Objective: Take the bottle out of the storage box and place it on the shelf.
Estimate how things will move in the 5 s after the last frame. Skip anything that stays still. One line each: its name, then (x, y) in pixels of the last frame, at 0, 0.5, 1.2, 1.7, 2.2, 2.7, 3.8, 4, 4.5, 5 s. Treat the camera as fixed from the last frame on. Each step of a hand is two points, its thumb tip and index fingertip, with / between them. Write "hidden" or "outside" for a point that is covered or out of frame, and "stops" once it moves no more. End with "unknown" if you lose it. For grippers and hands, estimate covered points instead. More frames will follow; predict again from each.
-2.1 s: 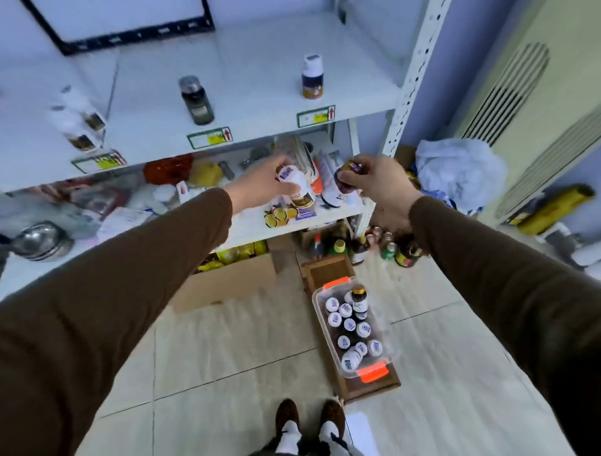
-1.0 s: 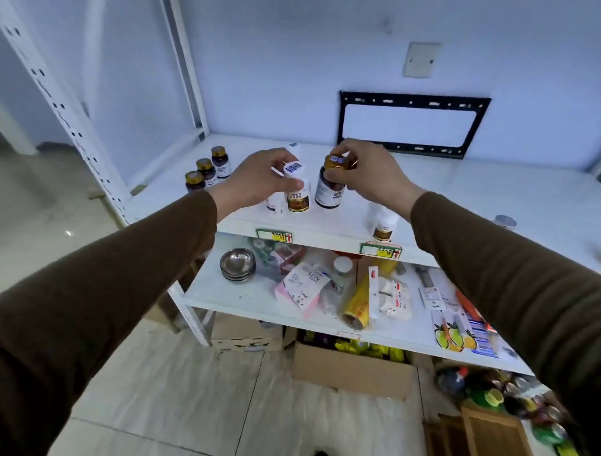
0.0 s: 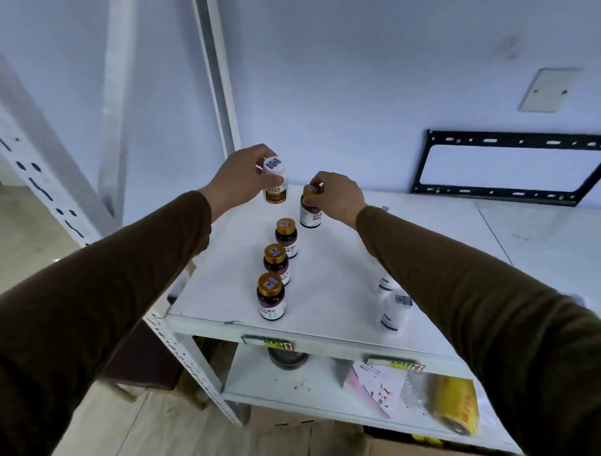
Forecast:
white bottle with brown-gold label: (274, 180) (273, 184) (331, 164) (495, 215) (548, 261) (545, 271) (545, 276) stops
brown bottle with gold cap: (311, 206) (294, 216) stops
left hand: (282, 180)/(277, 167) (279, 181)/(273, 167) (339, 160)/(333, 148) (510, 210)/(500, 197) (553, 263)/(548, 245) (552, 279)/(539, 262) outside outside outside outside
right hand: (306, 198)/(312, 190) (288, 214)/(296, 205) (358, 189)/(367, 181) (531, 250)/(538, 242) outside outside outside outside outside outside

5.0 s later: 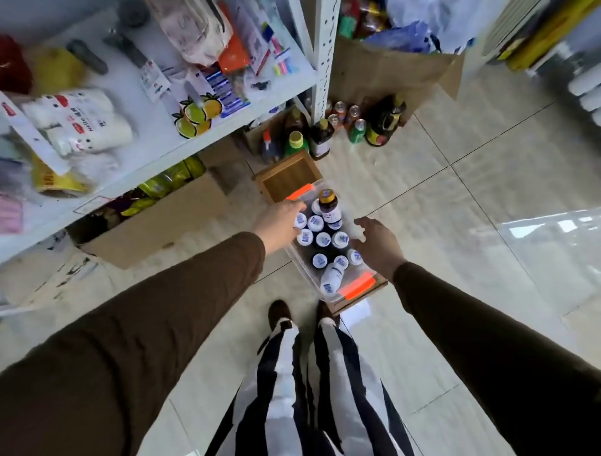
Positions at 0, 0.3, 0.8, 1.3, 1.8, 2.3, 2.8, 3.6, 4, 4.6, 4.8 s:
white bottle with blue-orange label: (300, 221) (300, 221) (302, 220) (283, 189) outside hidden hidden hidden outside outside outside
white bottle with brown-gold label: (340, 240) (340, 240) (339, 240) (339, 197) outside hidden hidden hidden hidden hidden hidden
left hand: (298, 230)/(302, 207) (290, 220)/(307, 206) (291, 219)/(298, 217) (280, 197)/(284, 178) outside unknown
right hand: (352, 242)/(356, 223) (339, 249)/(344, 228) (334, 245)/(341, 228) (343, 200)/(347, 188) outside unknown

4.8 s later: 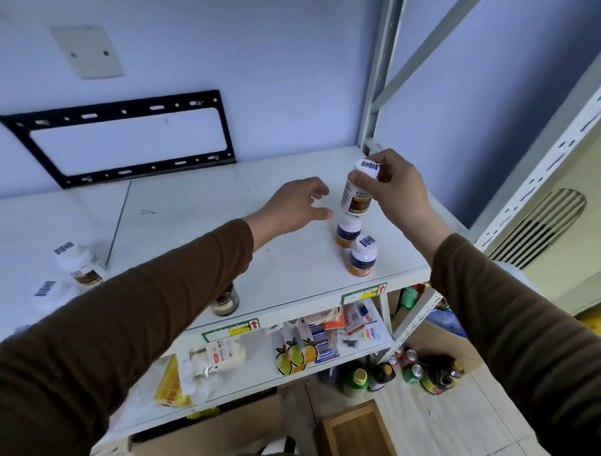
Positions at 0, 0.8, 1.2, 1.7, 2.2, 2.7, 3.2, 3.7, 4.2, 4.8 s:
white bottle with brown-gold label: (360, 187) (74, 218) (63, 208) (76, 233) (71, 235) (58, 241) stops
left hand: (332, 213)/(326, 195) (47, 225)/(54, 202) (18, 223)/(23, 206) (13, 231)/(22, 217) (4, 236)/(17, 221) (13, 229)/(29, 209) (161, 429)/(187, 381) outside outside outside
right hand: (352, 172)/(365, 170) (61, 205)/(92, 196) (52, 201)/(72, 187) (66, 230)/(84, 217) (57, 233)/(88, 213) (51, 242)/(85, 218) outside/(248, 420) outside outside outside

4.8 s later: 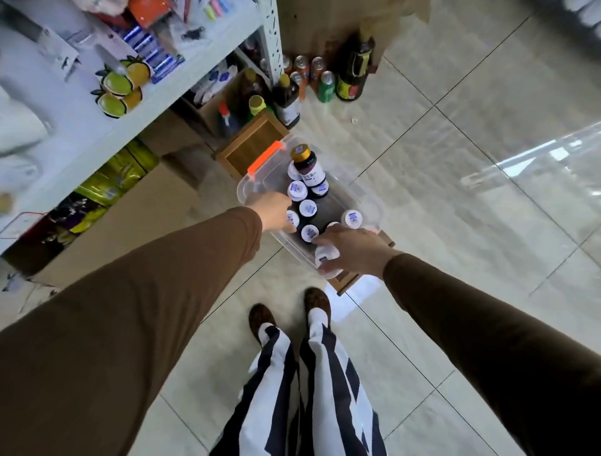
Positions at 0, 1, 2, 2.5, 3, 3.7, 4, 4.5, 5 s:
white bottle with blue-orange label: (291, 220) (126, 78) hidden hidden hidden hidden hidden hidden hidden
white bottle with white label: (327, 256) (258, 38) hidden hidden hidden hidden hidden hidden hidden
left hand: (293, 229)/(284, 217) (105, 74)/(111, 32) unknown
right hand: (318, 270)/(312, 241) (243, 47)/(251, 19) unknown

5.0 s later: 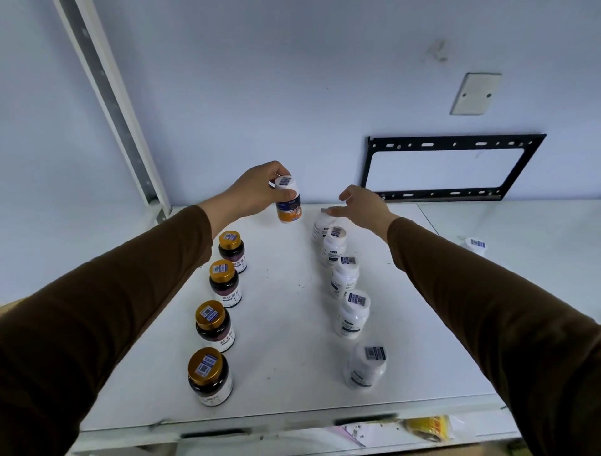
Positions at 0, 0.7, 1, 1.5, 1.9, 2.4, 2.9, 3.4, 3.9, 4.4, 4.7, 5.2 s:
white bottle with blue-orange label: (287, 198) (438, 201) (544, 217) outside outside outside stops
left hand: (294, 193)/(289, 180) (450, 198)/(442, 183) (561, 213)/(549, 197) outside outside outside outside outside outside outside outside outside
right hand: (325, 209)/(342, 202) (486, 215)/(489, 207) (584, 242)/(581, 229) outside outside outside outside outside outside outside outside outside

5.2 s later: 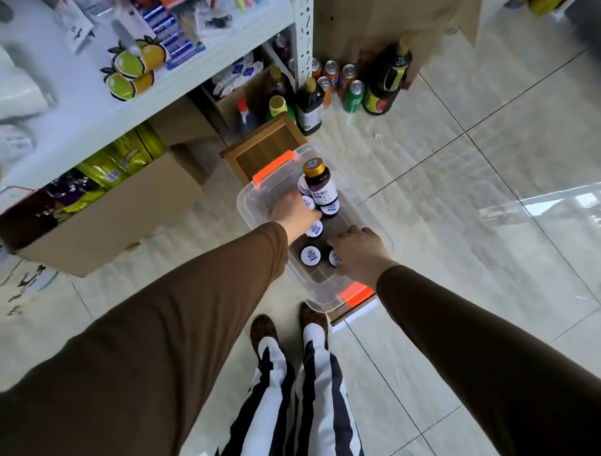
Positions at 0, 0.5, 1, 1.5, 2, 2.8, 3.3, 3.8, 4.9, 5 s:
white bottle with blue-orange label: (306, 204) (292, 197) hidden hidden hidden hidden hidden hidden hidden hidden
dark bottle with silver cap: (335, 257) (342, 207) hidden hidden hidden hidden hidden hidden hidden hidden
left hand: (318, 214)/(310, 206) (297, 204)/(286, 181) unknown
right hand: (337, 263)/(329, 241) (345, 223)/(347, 198) unknown

